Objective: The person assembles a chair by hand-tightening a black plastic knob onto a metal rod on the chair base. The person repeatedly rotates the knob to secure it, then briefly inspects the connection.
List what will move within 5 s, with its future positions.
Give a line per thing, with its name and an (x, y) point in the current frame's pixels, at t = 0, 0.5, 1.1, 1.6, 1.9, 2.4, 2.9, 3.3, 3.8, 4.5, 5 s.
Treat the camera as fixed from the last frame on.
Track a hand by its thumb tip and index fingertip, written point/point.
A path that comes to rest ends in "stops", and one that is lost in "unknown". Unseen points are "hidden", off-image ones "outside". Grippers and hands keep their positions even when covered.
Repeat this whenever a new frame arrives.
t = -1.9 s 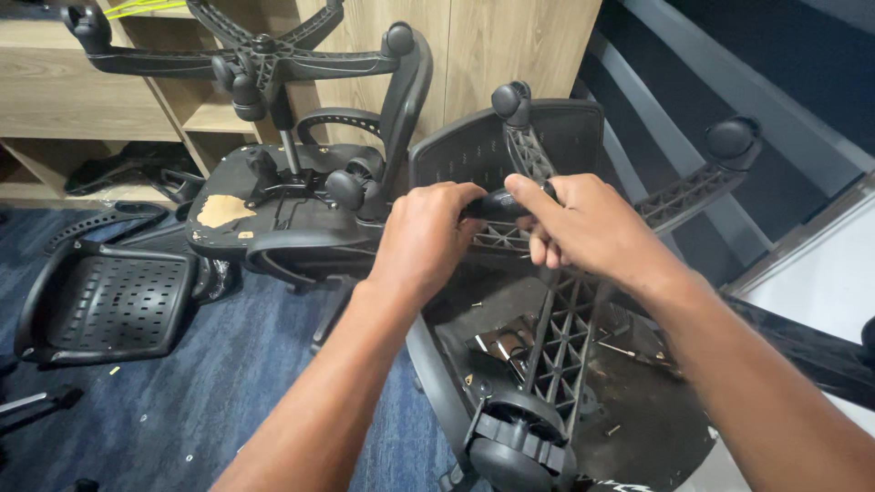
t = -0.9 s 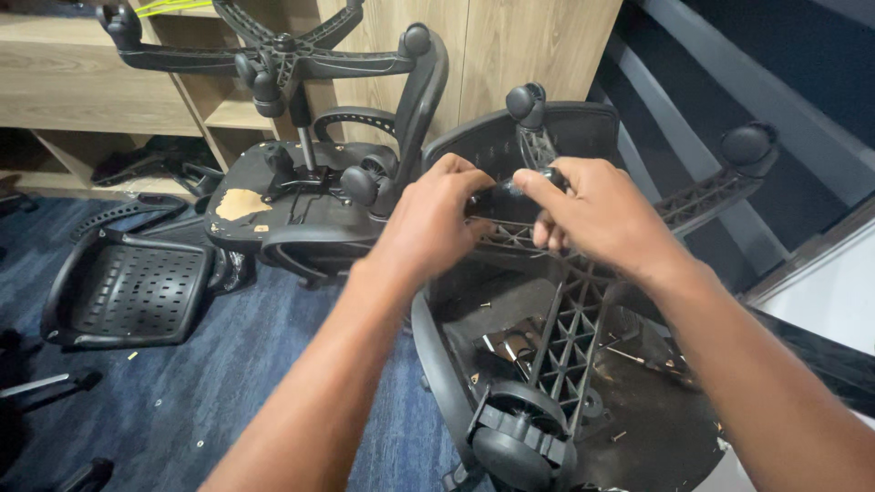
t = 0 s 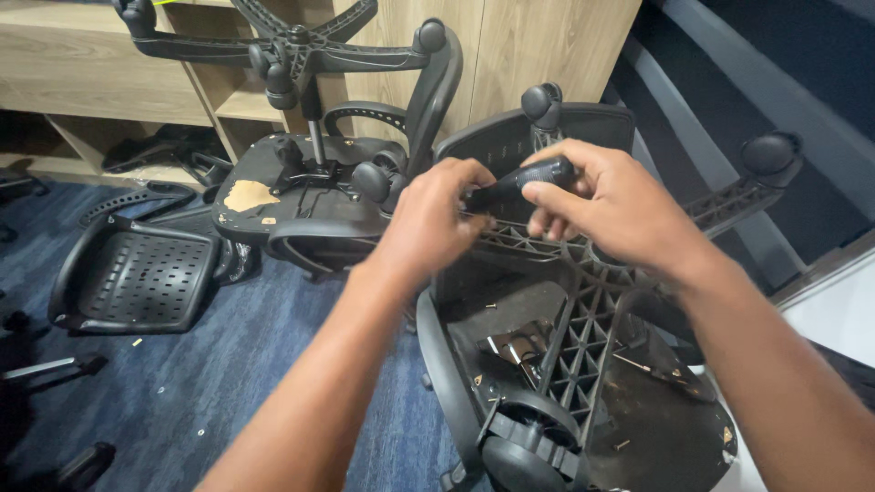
black-handled screwdriver: (500, 190) (492, 186) (490, 194) (485, 190) (489, 184) (493, 181) (493, 183) (498, 173) (497, 176) (499, 174) (498, 166)
right hand: (524, 186)/(514, 177) (525, 180)/(535, 190) (531, 174)/(539, 201) (519, 173)/(525, 195) (519, 170)/(518, 171) (523, 169)/(534, 190) (518, 163)/(532, 184) (520, 166)/(529, 177) (519, 172)/(536, 184) (522, 163)/(522, 171) (517, 168)/(527, 169)

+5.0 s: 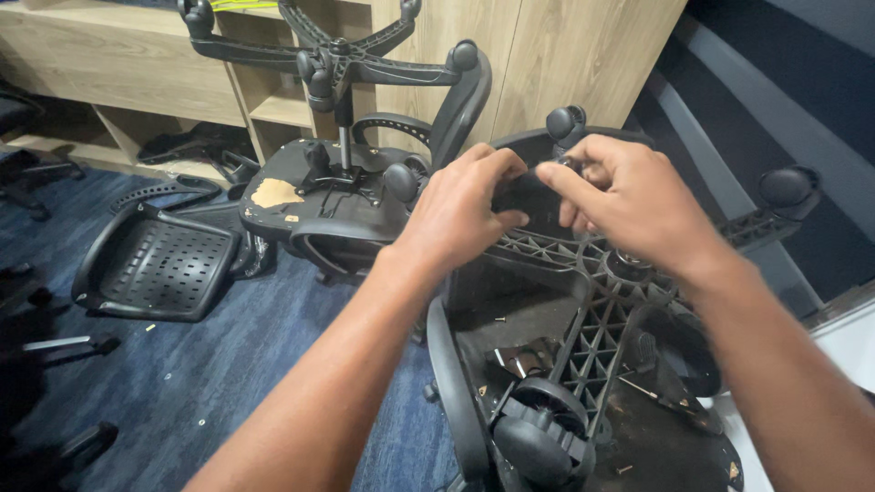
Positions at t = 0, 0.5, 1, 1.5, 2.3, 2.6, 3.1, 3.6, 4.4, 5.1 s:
left hand: (517, 223)/(513, 175) (517, 213)/(518, 170) (517, 207)/(508, 165) (515, 203)/(513, 164) (527, 214)/(520, 160) (519, 203)/(513, 156) (520, 202)/(522, 148) (531, 205)/(518, 151) (533, 207)/(520, 156) (537, 222)/(521, 170)
right hand: (549, 179)/(558, 182) (540, 182)/(551, 177) (537, 167)/(563, 168) (551, 159)/(561, 160) (545, 171)/(546, 167) (546, 181)/(529, 142) (546, 176)/(533, 151) (541, 173)/(547, 161) (544, 197)/(539, 147) (538, 178)/(545, 169)

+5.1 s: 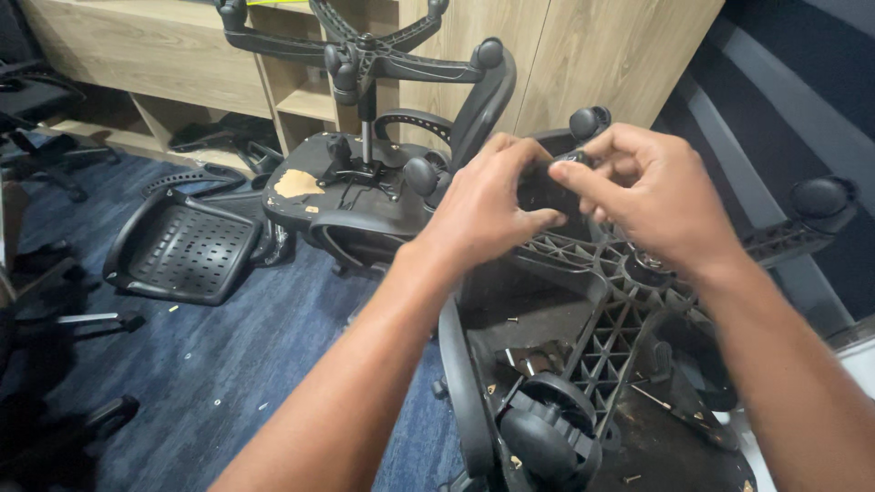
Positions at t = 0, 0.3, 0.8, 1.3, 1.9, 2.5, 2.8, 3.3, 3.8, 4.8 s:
black-handled screwdriver: (547, 174) (544, 171) (544, 169) (552, 175) (544, 170) (547, 175) (544, 179) (536, 190) (538, 197) (671, 192)
left hand: (556, 219)/(542, 166) (552, 199)/(539, 152) (555, 193)/(538, 149) (557, 199)/(543, 158) (545, 211)/(538, 161) (546, 217)/(539, 164) (540, 208)/(525, 164) (531, 221)/(525, 169) (531, 226)/(526, 173) (676, 241)/(686, 204)
right hand: (560, 174)/(567, 167) (565, 180)/(550, 153) (580, 174)/(564, 150) (569, 193)/(556, 166) (555, 178)/(561, 168) (557, 179)/(567, 177) (560, 203)/(546, 155) (538, 205)/(537, 182) (545, 205)/(549, 193) (720, 157)/(729, 146)

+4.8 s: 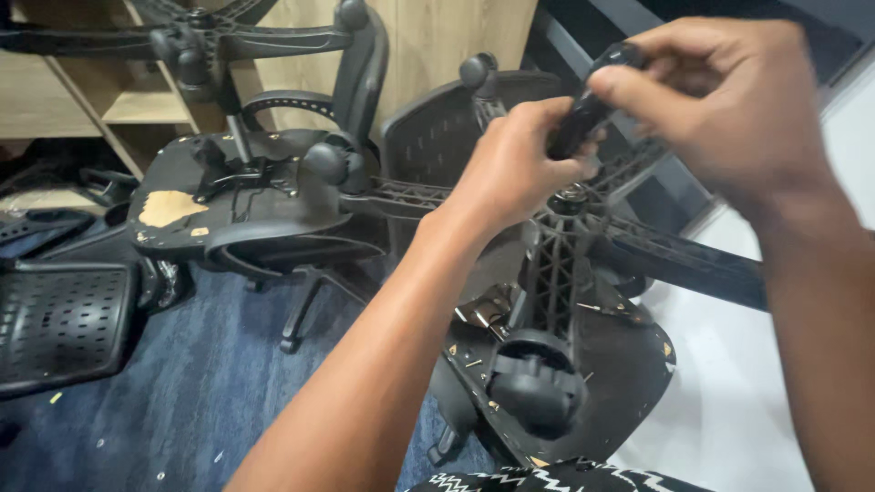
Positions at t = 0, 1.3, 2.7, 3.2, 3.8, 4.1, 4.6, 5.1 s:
black-handled screwdriver: (574, 126) (613, 135) (624, 154) (620, 154) (621, 155) (619, 137) (574, 137) (545, 137)
left hand: (588, 171)/(587, 133) (614, 173)/(591, 155) (625, 195)/(606, 175) (626, 192)/(606, 157) (608, 189)/(581, 175) (615, 148)/(602, 127) (577, 151)/(565, 141) (559, 141)/(538, 147)
right hand: (613, 83)/(617, 70) (620, 135)/(647, 124) (634, 127)/(647, 120) (634, 127)/(652, 109) (637, 126)/(646, 118) (653, 108)/(635, 77) (581, 98)/(570, 94) (548, 99)/(572, 78)

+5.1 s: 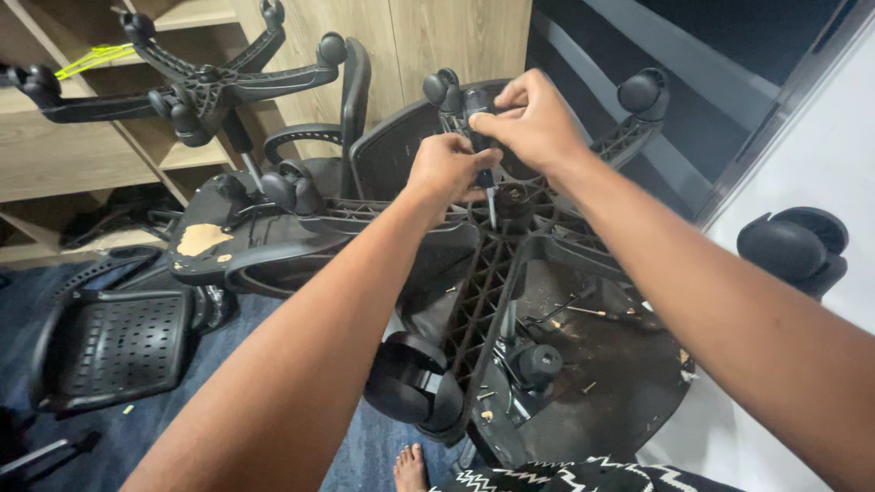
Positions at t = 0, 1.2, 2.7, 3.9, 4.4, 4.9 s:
black-handled screwdriver: (483, 153) (506, 168) (498, 155) (500, 157) (492, 160) (504, 161)
left hand: (498, 155)/(480, 162) (535, 110)/(492, 103) (510, 94)/(499, 90) (512, 88)/(518, 78) (506, 96)/(515, 83) (506, 103)/(523, 91)
right hand: (474, 118)/(499, 96) (479, 144)/(485, 119) (474, 163)/(480, 148) (496, 146)/(483, 143) (495, 155)/(484, 152) (497, 147)/(486, 135)

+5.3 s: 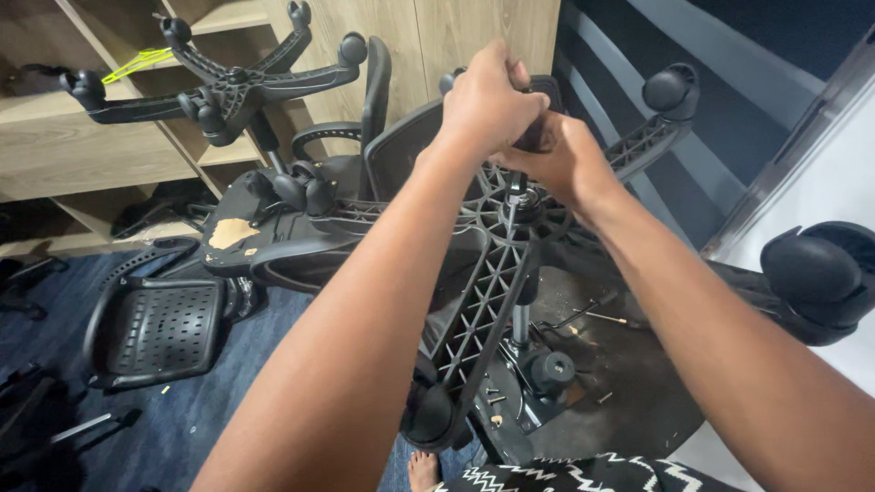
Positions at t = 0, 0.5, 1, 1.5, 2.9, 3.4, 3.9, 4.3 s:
black-handled screwdriver: (521, 161) (521, 157) (519, 153) (524, 154) (519, 148) (527, 148) (560, 118) (498, 223)
left hand: (539, 103)/(514, 80) (542, 94)/(538, 86) (538, 87)/(521, 80) (544, 97)/(541, 91) (543, 100)/(529, 82) (533, 113)/(518, 68) (545, 203)/(517, 177) (491, 283)/(476, 260)
right hand: (490, 155)/(498, 134) (500, 156)/(503, 151) (502, 162)/(505, 149) (493, 164)/(512, 164) (495, 173)/(511, 159) (525, 150)/(523, 121) (560, 113)/(589, 15) (528, 162)/(509, 136)

